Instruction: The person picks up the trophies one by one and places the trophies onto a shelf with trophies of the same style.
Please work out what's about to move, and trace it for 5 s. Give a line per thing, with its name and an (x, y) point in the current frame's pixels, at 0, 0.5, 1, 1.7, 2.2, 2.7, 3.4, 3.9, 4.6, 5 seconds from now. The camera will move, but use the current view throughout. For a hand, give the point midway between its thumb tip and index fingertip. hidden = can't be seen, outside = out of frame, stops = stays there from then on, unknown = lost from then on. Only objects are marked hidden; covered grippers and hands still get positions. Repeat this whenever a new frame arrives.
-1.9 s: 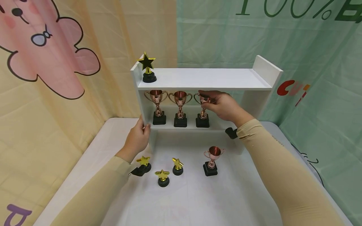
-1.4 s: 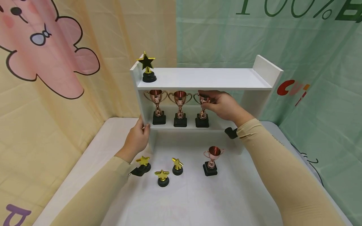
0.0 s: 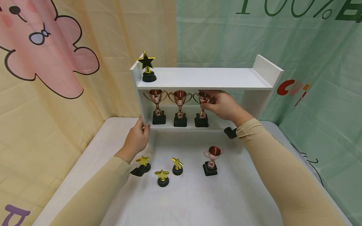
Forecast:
right hand: (198, 98) (202, 98) (208, 98) (215, 102) (217, 113) (219, 122) (217, 134) (218, 139) unknown

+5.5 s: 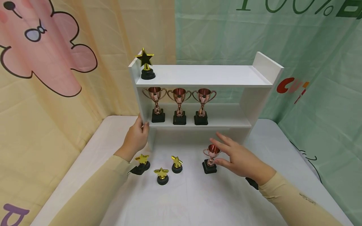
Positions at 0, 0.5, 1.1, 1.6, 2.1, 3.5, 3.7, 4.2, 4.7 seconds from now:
bronze cup trophy with black base: (212, 159) (212, 159) (211, 160) (211, 159) (211, 159) (212, 159) (212, 159) (212, 159) (216, 152)

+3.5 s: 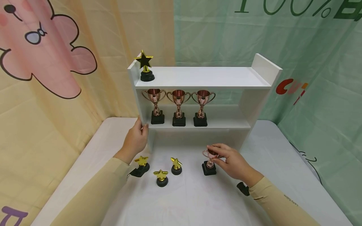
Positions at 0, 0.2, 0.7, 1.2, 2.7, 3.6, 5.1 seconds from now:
bronze cup trophy with black base: (211, 160) (211, 160) (211, 160) (216, 154) (227, 132) (229, 118) (227, 112)
right hand: (208, 154) (208, 154) (209, 154) (215, 147) (228, 123) (230, 108) (225, 100)

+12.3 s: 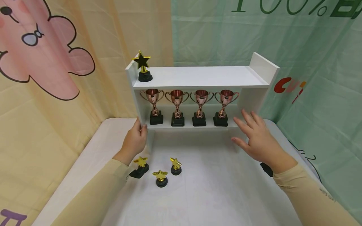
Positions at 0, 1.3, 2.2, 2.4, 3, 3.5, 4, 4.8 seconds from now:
right hand: (233, 130) (252, 123) (255, 109) (254, 109) (248, 112) stops

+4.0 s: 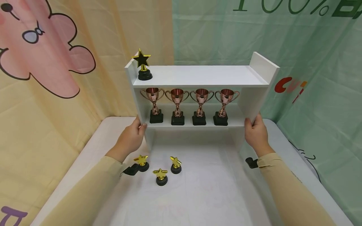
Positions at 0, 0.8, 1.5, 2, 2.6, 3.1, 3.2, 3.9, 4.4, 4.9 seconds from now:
left hand: (143, 117) (141, 120) (137, 130) (143, 142) (151, 158) (155, 167) (156, 169) (158, 175) (160, 177) (161, 179)

